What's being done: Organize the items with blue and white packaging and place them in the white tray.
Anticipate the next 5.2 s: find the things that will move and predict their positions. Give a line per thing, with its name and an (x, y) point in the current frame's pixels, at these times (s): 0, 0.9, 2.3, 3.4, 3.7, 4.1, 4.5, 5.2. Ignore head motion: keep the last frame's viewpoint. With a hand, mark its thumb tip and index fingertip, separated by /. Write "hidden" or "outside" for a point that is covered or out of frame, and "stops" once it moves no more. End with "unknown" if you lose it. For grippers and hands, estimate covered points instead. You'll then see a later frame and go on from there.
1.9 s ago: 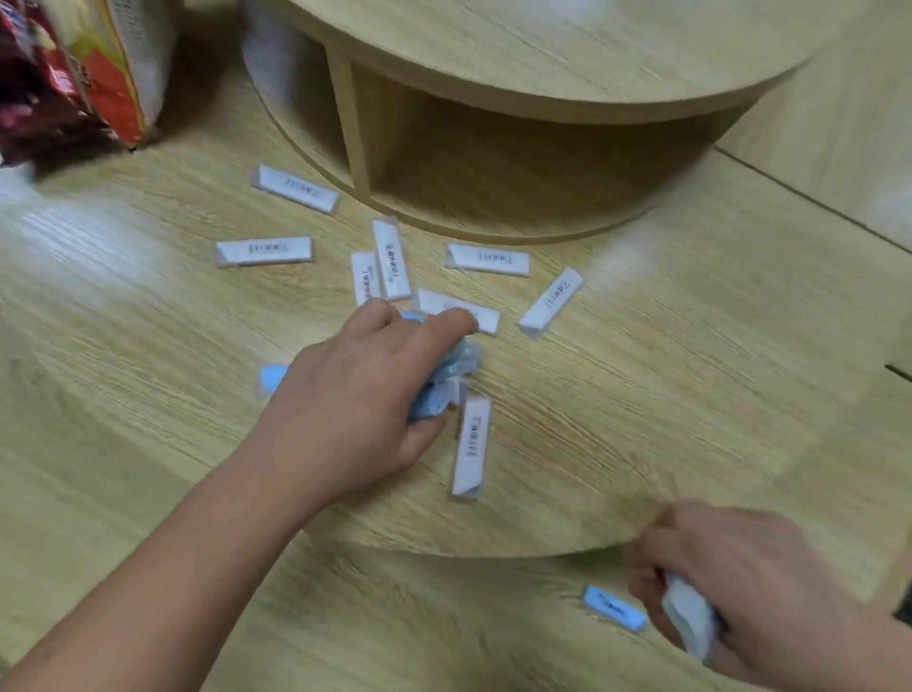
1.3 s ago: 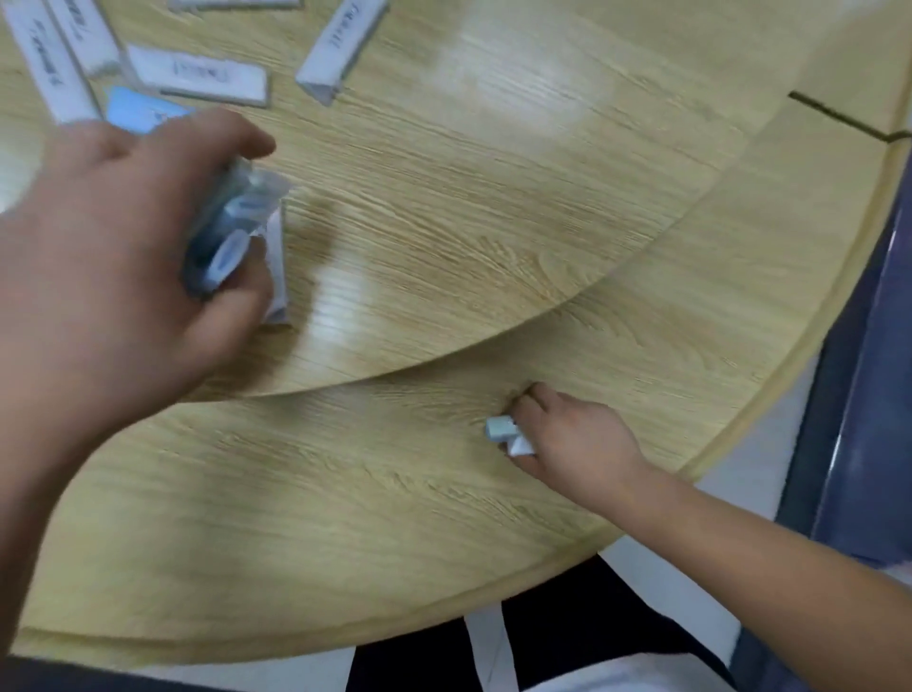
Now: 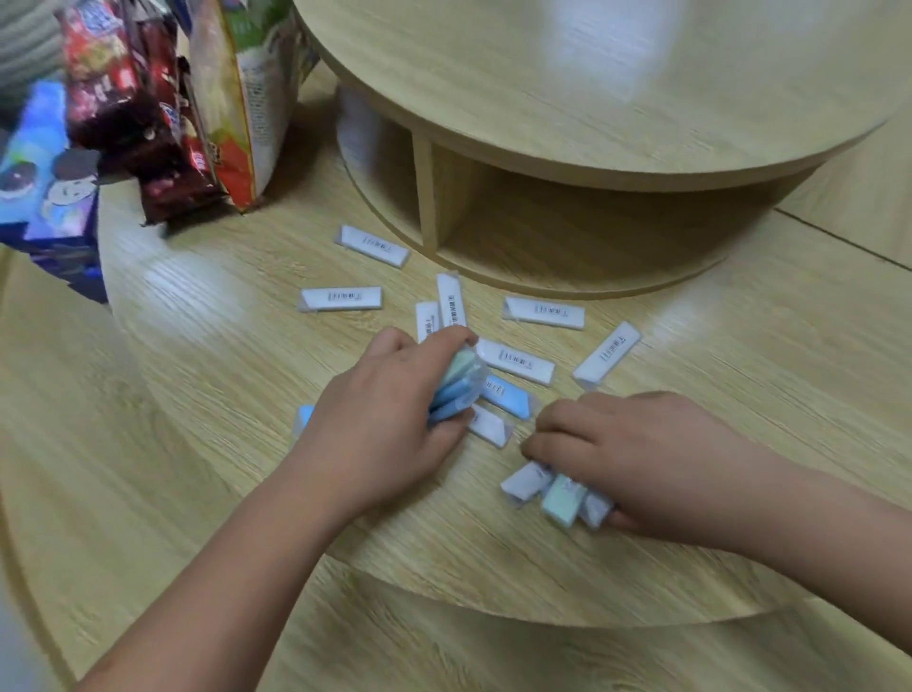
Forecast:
bunch of wrapped erasers: (456, 382) (485, 412) (416, 280) (435, 312) (426, 307) (405, 311) (323, 272) (363, 291)
bunch of wrapped erasers: (567, 499) (612, 358) (488, 368) (530, 307) (528, 330) (529, 328) (448, 278) (417, 286)
white eraser: (607, 354) (581, 353) hidden hidden hidden hidden hidden hidden
white eraser: (341, 298) (341, 298) (341, 298) (324, 312) (321, 307) (338, 290) hidden hidden
left hand: (476, 409)/(481, 325) (488, 423)/(484, 380) (426, 281)/(405, 260) (443, 320)/(407, 285) (426, 316)/(401, 300) (403, 320)/(383, 286) (325, 282)/(301, 257) (366, 303)/(328, 265)
right hand: (598, 514)/(544, 463) (616, 377)/(588, 340) (473, 389)/(491, 358) (524, 329)/(541, 300) (518, 346)/(540, 318) (519, 348)/(539, 319) (459, 298)/(474, 283) (429, 309)/(441, 293)

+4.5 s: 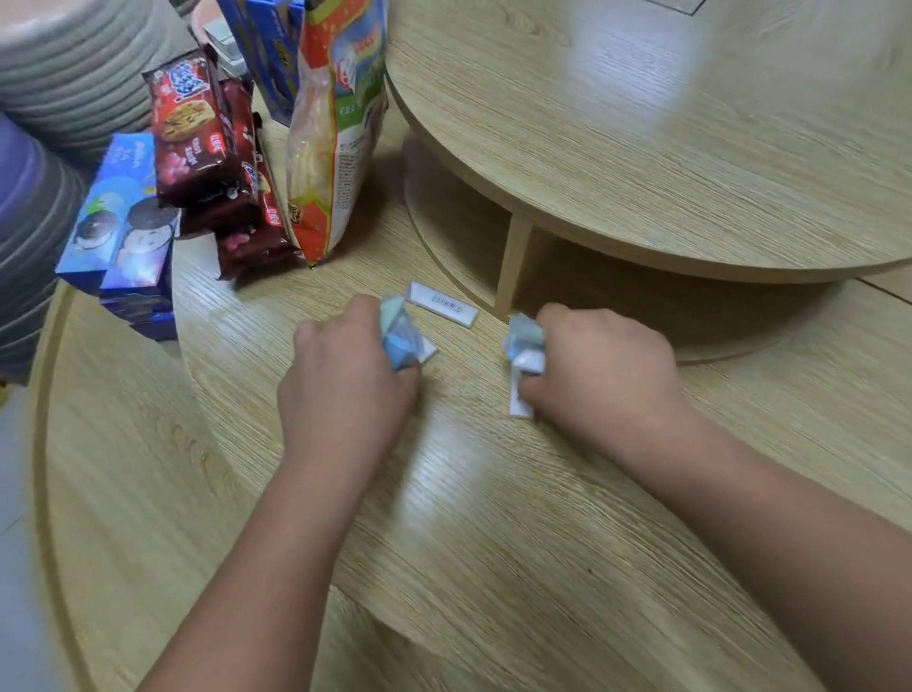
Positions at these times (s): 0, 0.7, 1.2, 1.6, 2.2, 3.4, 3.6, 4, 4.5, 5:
bunch of wrapped erasers: (400, 335) (434, 352) (418, 356) (428, 365) (399, 346) (359, 345) (357, 344) (359, 344) (359, 363) (443, 381)
bunch of wrapped erasers: (526, 345) (490, 350) (479, 349) (479, 337) (440, 346) (404, 374) (400, 380) (408, 375) (433, 368) (504, 364)
left hand: (402, 346)/(380, 320) (436, 363)/(401, 325) (419, 372)/(394, 340) (426, 370)/(399, 333) (393, 347)/(367, 318) (374, 351)/(324, 332) (372, 353)/(323, 332) (375, 350)/(322, 333) (374, 377)/(352, 368) (459, 393)/(432, 370)
right hand: (536, 365)/(554, 352) (501, 372)/(517, 360) (501, 358)/(499, 337) (482, 350)/(484, 328) (444, 353)/(450, 327) (419, 379)/(424, 359) (428, 380)/(423, 360) (424, 372)/(424, 350) (455, 386)/(448, 361) (484, 395)/(519, 376)

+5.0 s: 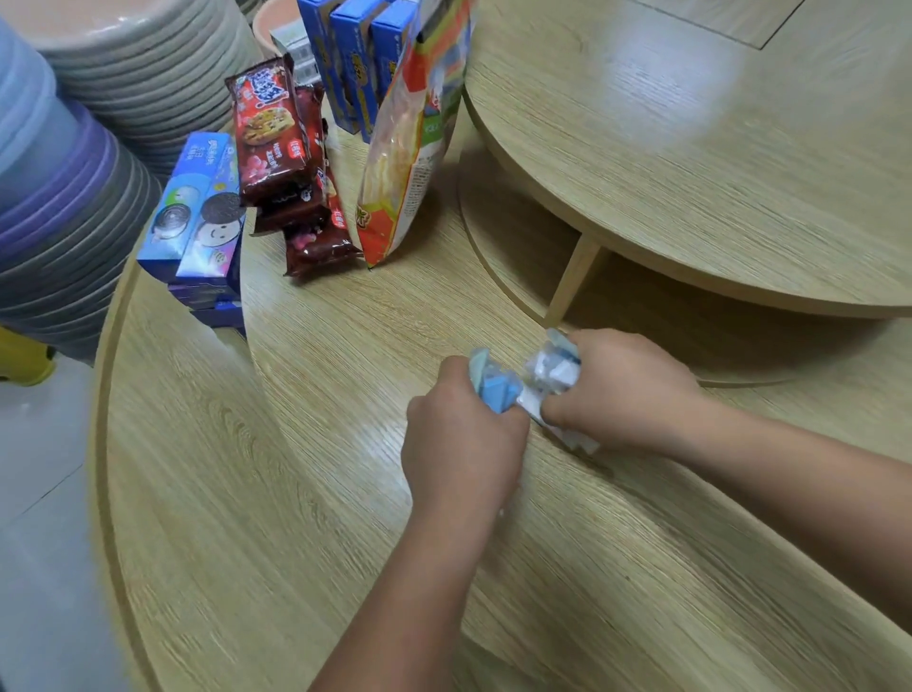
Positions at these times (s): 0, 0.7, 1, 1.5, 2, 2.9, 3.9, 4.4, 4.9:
bunch of wrapped erasers: (494, 385) (506, 387) (517, 387) (505, 392) (535, 398) outside outside outside outside
bunch of wrapped erasers: (554, 374) (572, 399) (584, 402) (568, 399) (601, 410) outside outside outside outside
left hand: (509, 398)/(484, 374) (526, 393)/(515, 393) (538, 397)/(529, 395) (521, 397)/(513, 391) (563, 404)/(556, 403) outside outside outside outside
right hand: (534, 401)/(567, 386) (543, 402)/(551, 395) (551, 403)/(558, 406) (533, 396)/(547, 394) (563, 410)/(560, 411) outside outside outside outside

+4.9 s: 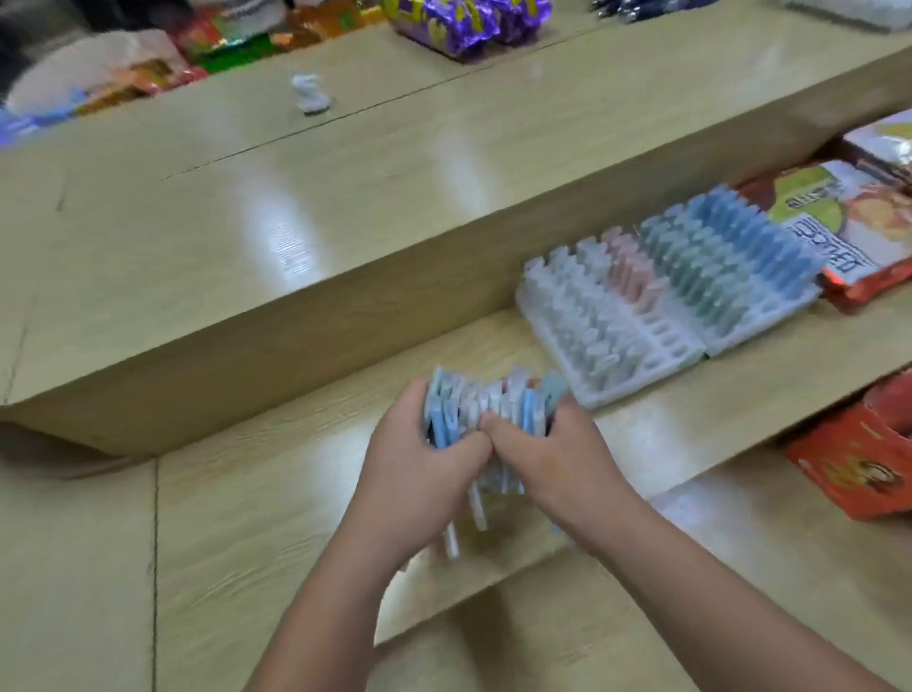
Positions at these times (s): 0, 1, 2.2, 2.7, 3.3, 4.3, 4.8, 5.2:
bunch of wrapped erasers: (456, 411) (415, 379) hidden hidden hidden hidden hidden hidden
bunch of wrapped erasers: (524, 414) (462, 343) hidden hidden hidden hidden hidden hidden
blue eraser: hidden hidden (412, 385) (642, 242) (788, 199) hidden hidden hidden
blue eraser: hidden hidden (448, 351) (703, 197) (808, 200) (712, 193) (711, 190) hidden
left hand: (485, 433)/(478, 420) (437, 373)/(374, 352) (426, 383)/(422, 364) (613, 232)/(616, 209) (786, 211)/(804, 179) (715, 212)/(723, 213) (713, 215)/(712, 220) (648, 215)/(640, 208)
right hand: (482, 419)/(485, 422) (438, 360)/(474, 302) (453, 356)/(452, 345) (731, 180)/(712, 147) (823, 198)/(835, 179) (724, 191)/(718, 187) (765, 176)/(708, 204) (691, 204)/(652, 195)

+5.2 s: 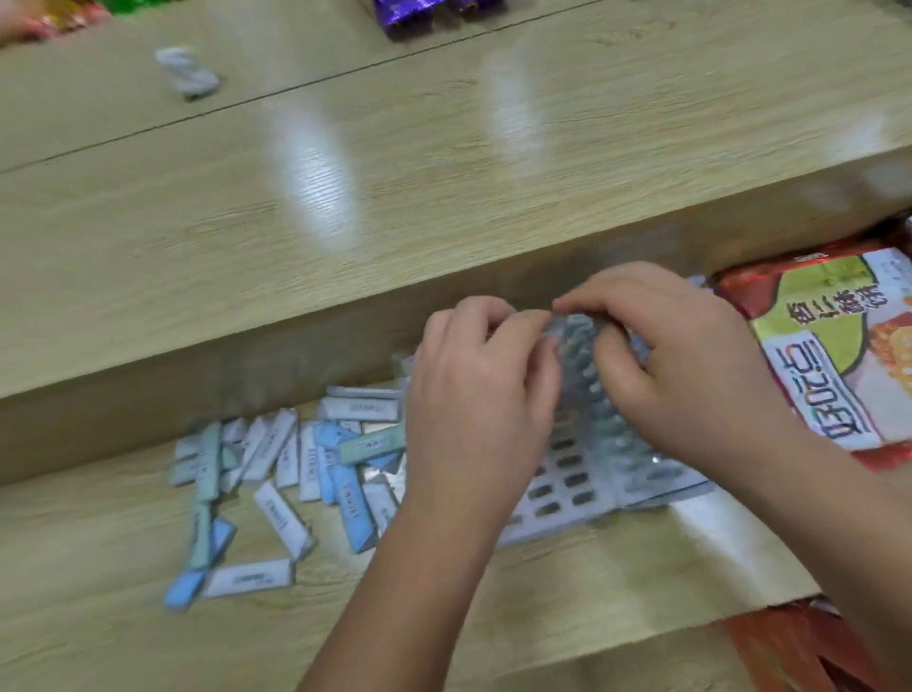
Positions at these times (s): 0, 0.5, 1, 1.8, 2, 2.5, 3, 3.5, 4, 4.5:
blue eraser: (200, 562) (200, 562) (209, 544) (487, 354) (618, 321) hidden hidden hidden hidden hidden
blue eraser: (352, 507) (327, 493) (301, 479) (666, 295) (729, 288) (703, 329) (684, 336) (686, 333) hidden hidden
left hand: (541, 339)/(540, 320) (177, 547)/(179, 520) (206, 548)/(192, 555) (458, 351)/(495, 314) (603, 324)/(619, 282) (693, 351)/(695, 334) (692, 370)/(678, 359) (686, 379)/(688, 354) (679, 385)/(684, 357) (373, 423)/(384, 388)
right hand: (609, 330)/(561, 304) (296, 490)/(306, 451) (278, 494)/(295, 468) (721, 293)/(680, 285) (780, 281)/(774, 246) (739, 320)/(731, 301) (704, 340)/(699, 322) (704, 328)/(703, 311) (723, 329)/(677, 335) (469, 398)/(442, 366)

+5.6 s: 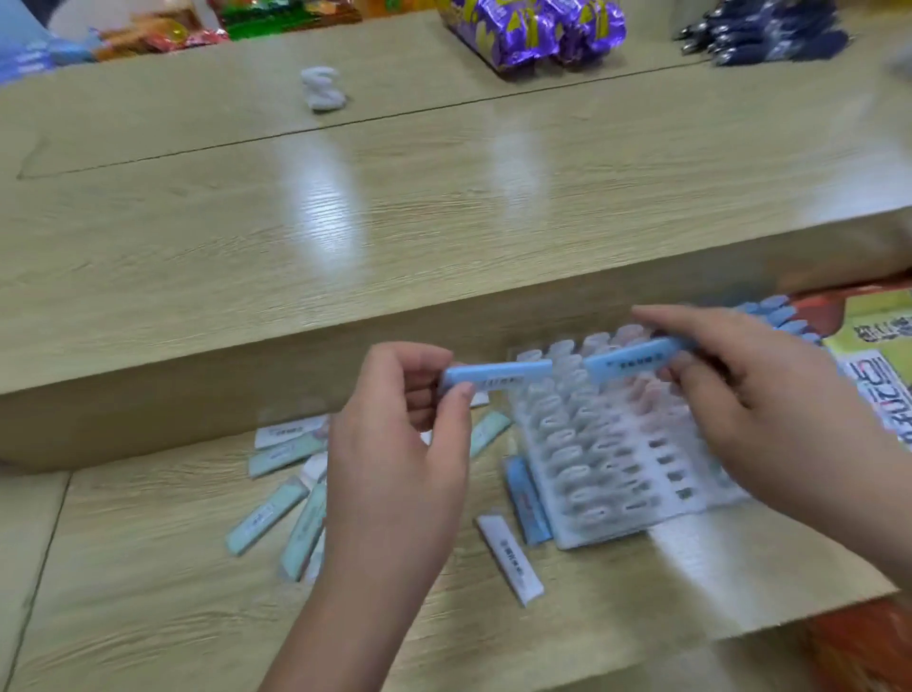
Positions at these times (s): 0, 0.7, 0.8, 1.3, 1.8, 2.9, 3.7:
blue eraser: (634, 358) (851, 349) (840, 349) (805, 366) hidden hidden hidden
green eraser: (266, 517) hidden hidden hidden hidden (287, 495) (292, 502)
green eraser: (487, 431) (487, 431) (487, 431) (487, 431) (487, 431) (487, 431) (438, 453)
left hand: (467, 386)/(461, 367) (863, 366)/(872, 343) (856, 376)/(867, 357) (828, 396)/(830, 395) (826, 410)/(808, 406) (297, 539)/(281, 503) (298, 506)/(288, 499)
right hand: (670, 366)/(629, 314) (876, 353)/(880, 329) (860, 357)/(857, 334) (830, 367)/(829, 361) (836, 366)/(817, 364) (485, 515)/(478, 455) (452, 456)/(440, 435)

